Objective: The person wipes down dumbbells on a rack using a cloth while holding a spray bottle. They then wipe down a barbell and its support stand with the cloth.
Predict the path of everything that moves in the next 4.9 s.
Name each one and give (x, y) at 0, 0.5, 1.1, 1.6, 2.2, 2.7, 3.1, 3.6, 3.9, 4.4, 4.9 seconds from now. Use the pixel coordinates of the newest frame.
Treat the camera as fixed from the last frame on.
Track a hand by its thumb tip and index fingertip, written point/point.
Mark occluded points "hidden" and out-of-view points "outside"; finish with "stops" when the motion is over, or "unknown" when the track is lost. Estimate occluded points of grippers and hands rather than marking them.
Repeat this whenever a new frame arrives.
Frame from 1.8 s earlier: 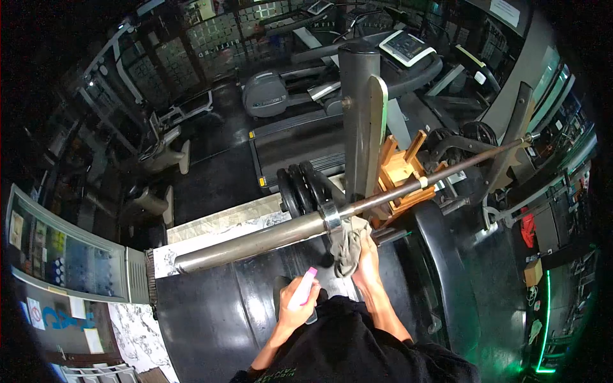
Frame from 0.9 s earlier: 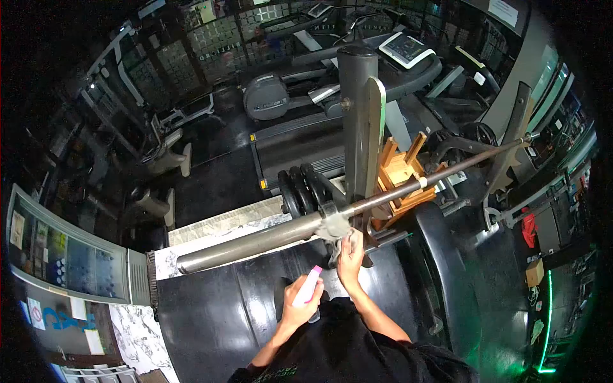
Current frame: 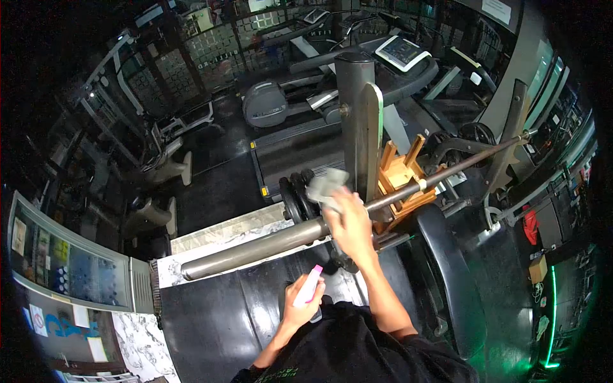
grey cleaning cloth: (327, 187) (327, 209) (357, 193) (339, 234) (343, 199) (341, 231) (336, 190) (363, 248) (368, 231) (371, 202) (378, 217)
spray bottle with pink and white trigger: (308, 289) (298, 287) (301, 277) (304, 279) (303, 292) (301, 295) (304, 290) (300, 283) (290, 273) (234, 210) (270, 178)
left hand: (323, 281)/(322, 278) (313, 282)/(311, 278) (318, 271)/(316, 267) (320, 274)/(319, 270) (319, 286)/(317, 281) (317, 288)/(316, 285) (324, 286)/(318, 275) (323, 289)/(312, 262) (311, 278)/(304, 257) (260, 212)/(255, 176) (296, 190)/(294, 167)
right hand: (337, 205)/(342, 193) (333, 222)/(339, 203) (355, 221)/(358, 208) (351, 240)/(351, 230) (348, 213)/(352, 200) (357, 237)/(354, 225) (352, 211)/(351, 194) (374, 242)/(374, 225) (379, 238)/(376, 223) (405, 205)/(378, 179) (417, 221)/(387, 192)

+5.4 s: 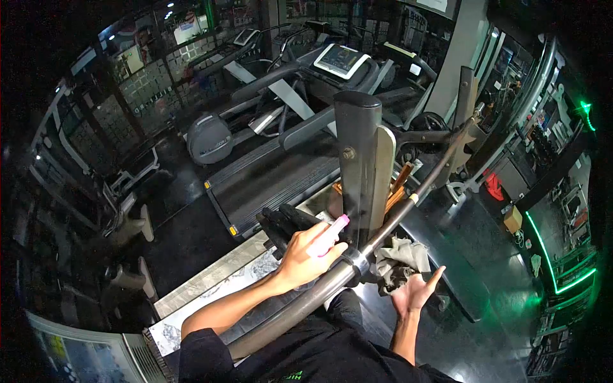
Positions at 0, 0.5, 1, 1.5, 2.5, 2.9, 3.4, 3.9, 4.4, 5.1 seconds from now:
grey cleaning cloth: (400, 262) (395, 259) (394, 252) (403, 153) (357, 99) (335, 112) (323, 223) (345, 105) (404, 167) (328, 85)
spray bottle with pink and white trigger: (324, 242) (299, 216) (305, 246) (299, 253) (283, 256) (286, 258) (275, 265) (300, 257) (276, 251) (289, 242)
left hand: (344, 244)/(341, 227) (325, 214)/(317, 201) (324, 242)/(321, 234) (318, 250)/(317, 241) (306, 251)/(306, 233) (308, 251)/(307, 245) (295, 259)/(293, 252) (320, 251)/(319, 247) (301, 247)/(303, 234) (311, 238)/(315, 213)
right hand: (447, 263)/(409, 241) (432, 254)/(407, 237) (416, 244)/(401, 232) (400, 164)/(401, 144) (342, 101)/(329, 87) (327, 134)/(326, 126) (326, 226)/(325, 224) (334, 137)/(326, 126) (390, 189)/(376, 170) (329, 85)/(327, 79)

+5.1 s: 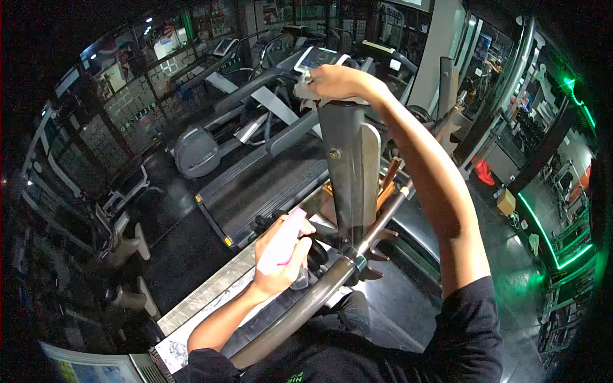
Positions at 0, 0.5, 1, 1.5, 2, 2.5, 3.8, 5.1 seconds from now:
grey cleaning cloth: (308, 88) (369, 129) (379, 208) (372, 140) (369, 214) (343, 108) (369, 108) (323, 178)
spray bottle with pink and white trigger: (284, 245) (250, 273) (248, 295) (272, 280) (269, 291) (275, 297) (261, 288) (270, 274)
left hand: (305, 239)/(306, 215) (274, 267)/(272, 251) (276, 292)/(263, 268) (297, 277)/(287, 255) (295, 287)/(286, 266) (302, 293)/(295, 272) (286, 286)/(280, 271) (296, 272)/(292, 253)
right hand: (310, 88)/(308, 82) (384, 165)/(364, 136) (381, 227)/(375, 197) (364, 174)/(354, 150) (377, 226)/(370, 221) (322, 135)/(315, 125) (379, 155)/(363, 135) (323, 202)/(322, 191)

